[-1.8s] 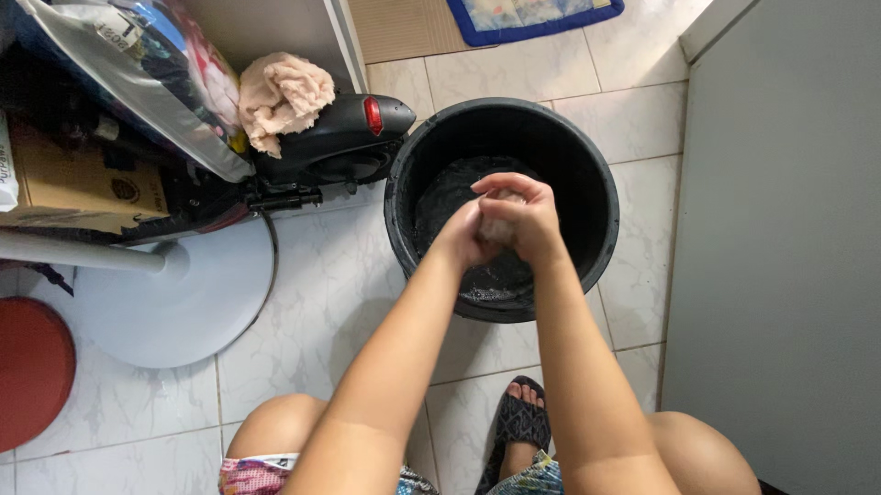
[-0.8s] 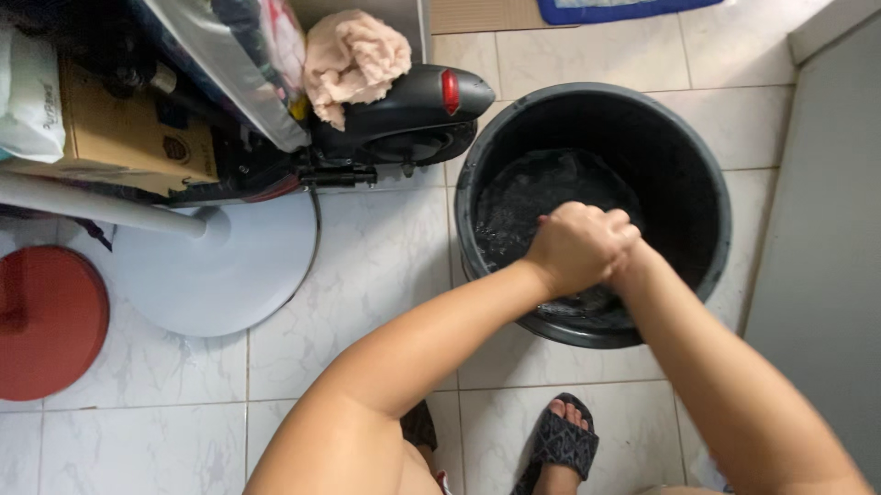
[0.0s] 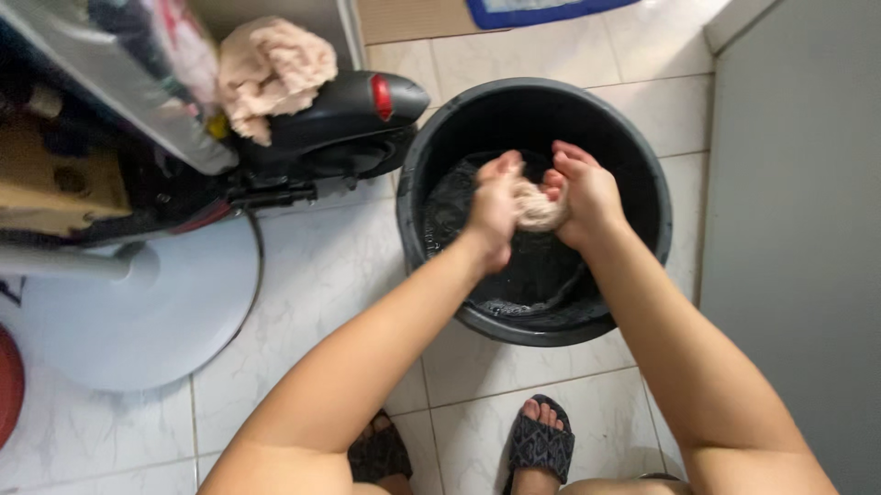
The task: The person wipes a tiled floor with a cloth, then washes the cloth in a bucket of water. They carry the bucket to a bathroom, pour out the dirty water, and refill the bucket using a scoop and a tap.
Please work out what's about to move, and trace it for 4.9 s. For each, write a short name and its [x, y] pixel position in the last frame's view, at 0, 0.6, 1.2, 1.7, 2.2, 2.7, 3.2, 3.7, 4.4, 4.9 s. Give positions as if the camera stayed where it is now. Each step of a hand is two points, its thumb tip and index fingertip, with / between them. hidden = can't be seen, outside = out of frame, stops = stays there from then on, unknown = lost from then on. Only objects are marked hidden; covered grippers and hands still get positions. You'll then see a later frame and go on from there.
beige cleaning cloth: [538, 208] [522, 184] hidden hidden hidden [395, 155] [324, 267] [327, 267] [274, 260] [326, 281]
left hand: [516, 163]/[524, 162] [499, 130]/[510, 154] [558, 205]/[563, 198] [562, 226]/[568, 225] [538, 182]/[528, 176] [360, 129]/[369, 127] [314, 271]/[310, 271] [322, 265]/[310, 260] [202, 271]/[208, 266] [270, 347]/[257, 330]
right hand: [558, 146]/[551, 133] [560, 135]/[557, 118] [515, 170]/[504, 177] [499, 189]/[499, 200] [535, 160]/[521, 160] [423, 211]/[423, 176] [318, 289]/[322, 252] [329, 278]/[337, 258] [314, 259]/[314, 240] [387, 334]/[379, 320]

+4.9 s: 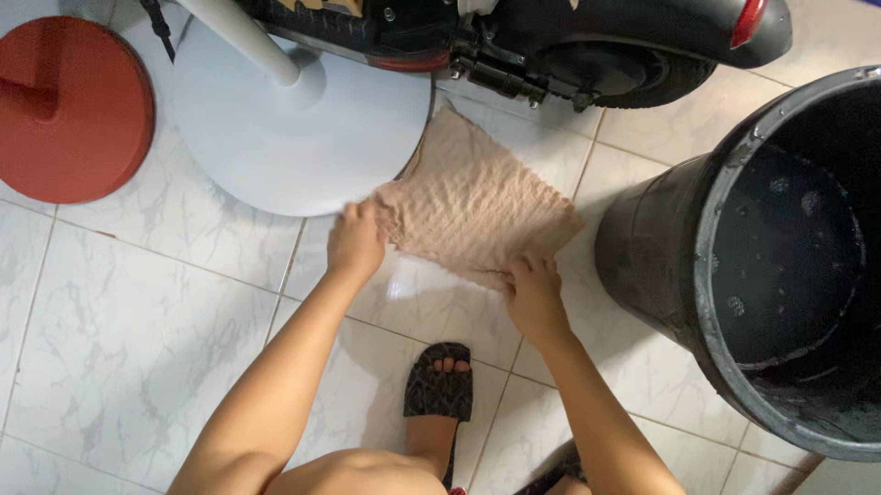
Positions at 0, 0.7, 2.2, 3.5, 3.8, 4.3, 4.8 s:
beige cleaning cloth: [471, 199] [486, 206] [534, 169] [528, 188] [508, 243] [500, 245] [500, 245]
black bucket with wire handle: [785, 261] [785, 261] [785, 261] [785, 261] [785, 261] [808, 263] outside
left hand: [383, 235]/[378, 212] [420, 193]/[416, 191] [553, 159]/[545, 111] [544, 182]/[551, 142] [526, 218]/[531, 199] [591, 228]/[605, 220] [689, 138]/[644, 156]
right hand: [508, 287]/[506, 269] [477, 301]/[475, 284] [534, 245]/[542, 217] [539, 276]/[542, 254] [575, 325]/[565, 313] [815, 368]/[794, 336] outside

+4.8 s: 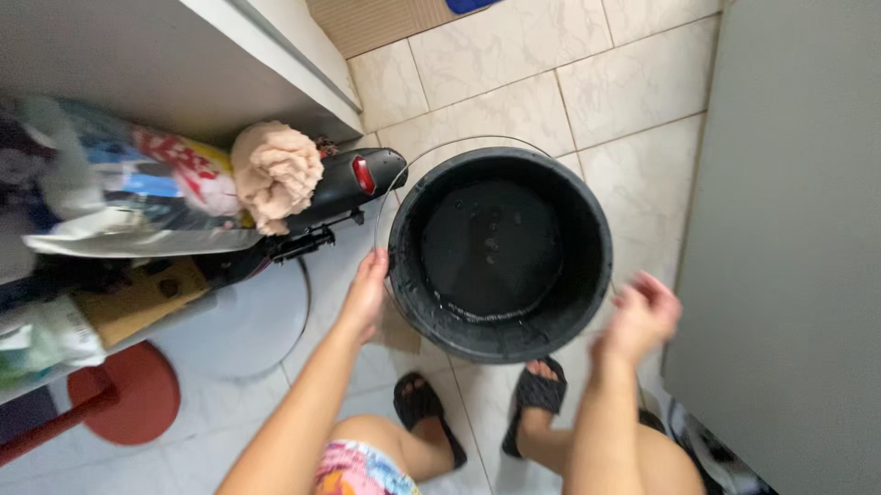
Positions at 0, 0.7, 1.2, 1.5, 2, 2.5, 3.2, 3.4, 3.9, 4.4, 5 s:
black bucket with wire handle: [500, 256] [489, 248] [500, 252] [521, 249] hidden hidden hidden hidden hidden hidden hidden
left hand: [379, 251]/[388, 248] [454, 425]/[419, 374] [383, 473]/[369, 436] [449, 439]/[452, 385] unknown
right hand: [625, 289]/[639, 276] [508, 257]/[495, 279] [518, 254]/[516, 273] [537, 264]/[559, 284] unknown

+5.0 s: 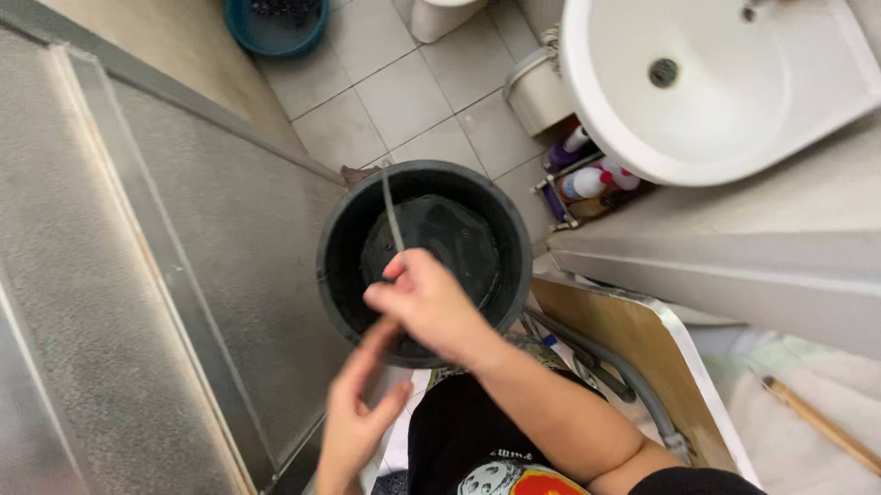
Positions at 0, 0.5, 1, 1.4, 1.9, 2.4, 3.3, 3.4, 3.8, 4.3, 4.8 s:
black bucket with wire handle: [424, 263] [403, 196] [381, 29] outside outside outside outside outside outside outside outside
left hand: [400, 386]/[381, 323] [308, 344]/[278, 311] [351, 182]/[327, 177] [327, 51]/[316, 54] outside outside outside outside outside outside outside
right hand: [373, 295]/[387, 280] [384, 196]/[400, 193] [363, 22]/[375, 19] outside outside outside outside outside outside outside outside

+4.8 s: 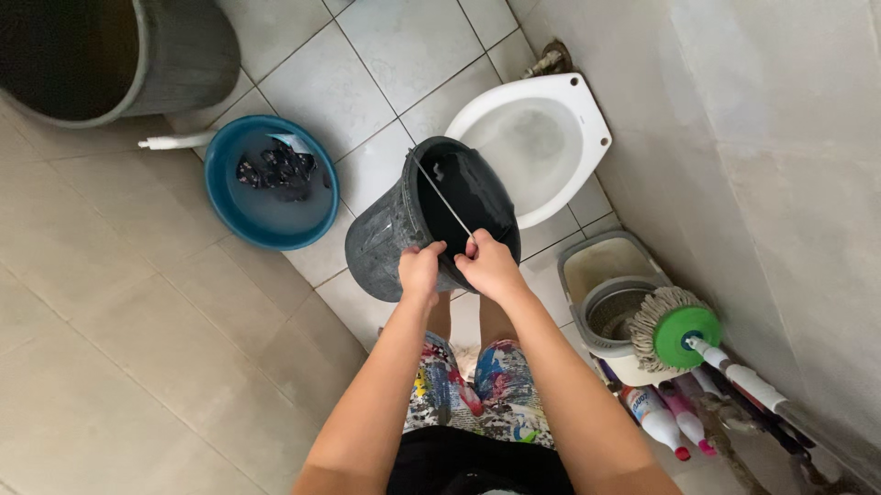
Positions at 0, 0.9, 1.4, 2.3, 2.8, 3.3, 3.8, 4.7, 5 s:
black bucket with wire handle: [435, 223] [436, 221] [435, 221] [436, 218] [439, 216] [441, 215] [441, 215] [368, 185] [309, 124]
left hand: [440, 242]/[427, 248] [451, 236]/[440, 241] [453, 227]/[447, 234] [460, 207]/[473, 216] [471, 198]/[482, 210] [474, 197]/[487, 210] [474, 197]/[487, 210] [307, 223]/[321, 222] [295, 185]/[304, 191]
right hand: [457, 258]/[473, 256] [460, 261]/[474, 257] [459, 259]/[473, 253] [470, 248]/[482, 245] [479, 239]/[491, 238] [483, 239]/[493, 236] [483, 239]/[493, 235] [333, 248]/[347, 225] [293, 186]/[302, 166]

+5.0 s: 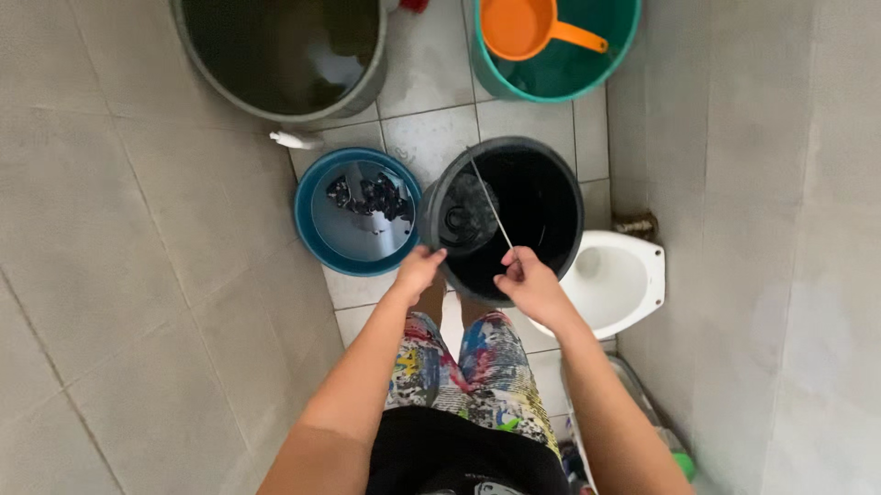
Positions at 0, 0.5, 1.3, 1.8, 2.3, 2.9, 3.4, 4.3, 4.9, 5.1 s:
black bucket with wire handle: [500, 221] [464, 162] [500, 181] [463, 160] [452, 150] [460, 140] [468, 150] [466, 138] stops
left hand: [443, 250]/[436, 252] [446, 236]/[441, 236] [502, 190]/[490, 182] [442, 128]/[445, 132] [433, 112]/[438, 118] [442, 156]/[452, 166] [451, 212]/[441, 210] [567, 88]/[572, 47] [530, 102]/[528, 72] [500, 115]/[496, 88]
right hand: [497, 279]/[507, 265] [479, 261]/[469, 230] [526, 204]/[519, 194] [478, 140]/[470, 140] [475, 123]/[460, 123] [485, 172]/[475, 169] [470, 222]/[467, 206] outside outside [635, 89]/[628, 74]

